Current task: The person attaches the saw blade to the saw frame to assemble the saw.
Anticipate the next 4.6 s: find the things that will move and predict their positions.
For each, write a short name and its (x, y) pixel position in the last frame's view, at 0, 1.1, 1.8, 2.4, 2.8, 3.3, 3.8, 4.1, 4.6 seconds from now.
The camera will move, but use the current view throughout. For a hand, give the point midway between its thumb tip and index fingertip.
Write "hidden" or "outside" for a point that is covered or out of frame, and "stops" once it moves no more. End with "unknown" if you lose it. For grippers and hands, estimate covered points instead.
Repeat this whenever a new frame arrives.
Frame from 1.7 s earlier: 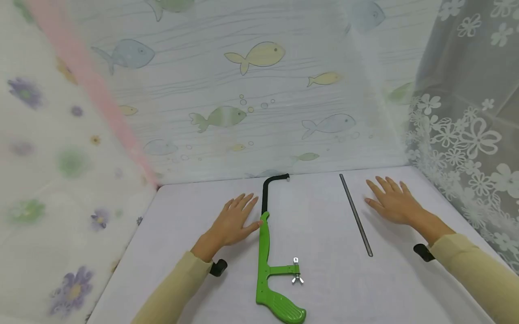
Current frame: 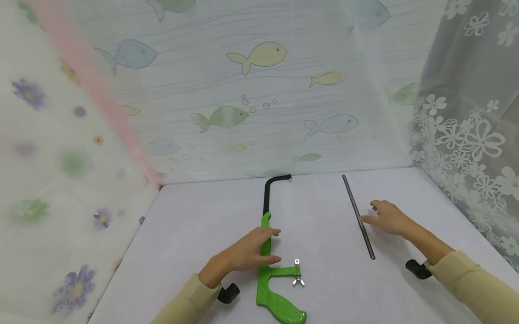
thin metal saw blade: (358, 217) (354, 215) (354, 214) (354, 214) (353, 213) (353, 214) (353, 210) (353, 208) (341, 210)
left hand: (278, 244) (281, 259) (280, 268) (281, 267) stops
right hand: (365, 211) (357, 221) (358, 221) (358, 220) (357, 221) (355, 221) (354, 218) (354, 217) (341, 221)

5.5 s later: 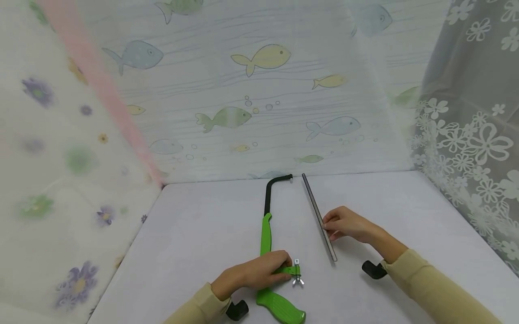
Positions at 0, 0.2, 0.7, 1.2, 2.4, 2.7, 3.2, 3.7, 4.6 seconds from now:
thin metal saw blade: (319, 217) (315, 218) (310, 217) (308, 217) (305, 219) (302, 220) (299, 220) (296, 220) (294, 220)
right hand: (320, 227) (316, 227) (311, 226) (309, 225) (305, 230) (303, 231) (298, 232) (295, 234) (294, 235)

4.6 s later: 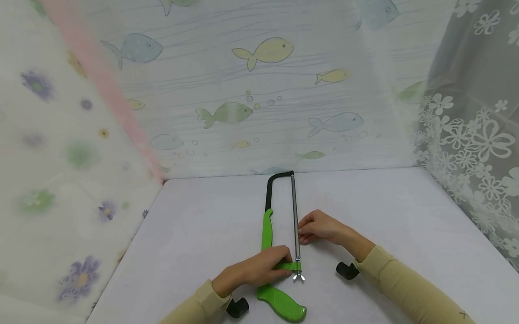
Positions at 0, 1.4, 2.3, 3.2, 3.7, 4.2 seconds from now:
right hand: (295, 232) (299, 255) (302, 285) (297, 283) (299, 282) (302, 281)

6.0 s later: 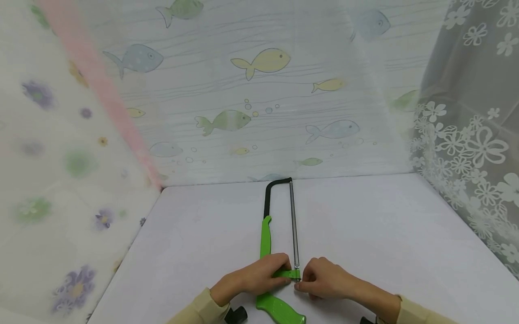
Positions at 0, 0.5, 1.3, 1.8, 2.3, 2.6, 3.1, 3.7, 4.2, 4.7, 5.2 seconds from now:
silver wing nut: (297, 283) (298, 284) (297, 286) (296, 283) (295, 283) (298, 285) (297, 285) (297, 286) (296, 284) (290, 275) (292, 277)

